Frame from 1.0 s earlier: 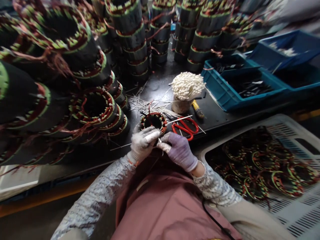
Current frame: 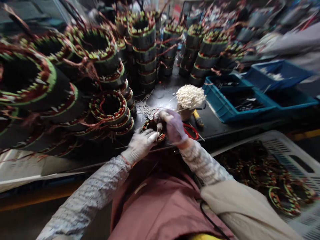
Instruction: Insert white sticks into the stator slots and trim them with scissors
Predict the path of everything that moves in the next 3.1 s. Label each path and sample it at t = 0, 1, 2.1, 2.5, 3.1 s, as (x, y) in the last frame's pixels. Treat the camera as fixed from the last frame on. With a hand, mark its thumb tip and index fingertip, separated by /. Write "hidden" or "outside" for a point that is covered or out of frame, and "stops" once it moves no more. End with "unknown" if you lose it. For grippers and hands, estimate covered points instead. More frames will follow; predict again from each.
copper-wound stator: (154, 131) (147, 131) (146, 125) (147, 124) (96, 75)
red-handled scissors: (190, 131) (172, 153) (175, 139) (178, 138) (173, 136)
left hand: (157, 142)/(159, 134) (146, 142)/(150, 138) (136, 133)/(144, 133) (145, 136)/(155, 130) (102, 100)/(116, 74)
right hand: (167, 107)/(166, 116) (168, 150)/(165, 138) (167, 133)/(166, 125) (171, 130)/(173, 126) (170, 127)/(175, 122)

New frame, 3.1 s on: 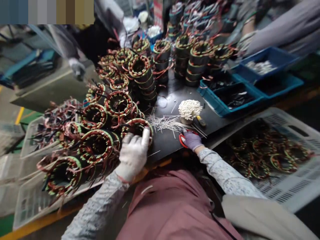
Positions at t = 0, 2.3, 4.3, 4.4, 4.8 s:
copper-wound stator: (137, 133) hidden (128, 131) stops
red-handled scissors: (185, 138) (151, 127) (186, 131) (197, 124) (208, 109)
yellow-handled screwdriver: (201, 121) (201, 121) (201, 121) (201, 121) (193, 119)

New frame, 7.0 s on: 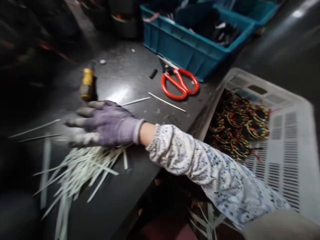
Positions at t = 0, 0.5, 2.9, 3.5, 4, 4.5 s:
pile of white stick offcuts: (82, 167) outside hidden hidden hidden hidden
right hand: (79, 140)/(80, 133) outside/(24, 202) unknown

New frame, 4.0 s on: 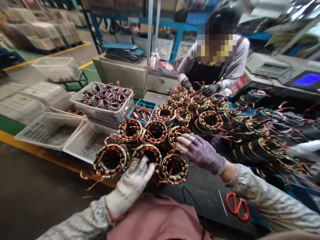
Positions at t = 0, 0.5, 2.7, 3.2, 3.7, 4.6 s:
copper-wound stator: (146, 158) (149, 160) (238, 236) outside outside hidden
copper-wound stator: (179, 137) (176, 140) hidden outside outside hidden
copper-wound stator: (155, 132) (155, 132) hidden outside outside hidden
left hand: (144, 177)/(153, 168) (147, 170)/(152, 163) outside outside outside (205, 237)/(210, 232)
right hand: (185, 149)/(176, 144) (164, 140)/(157, 139) unknown

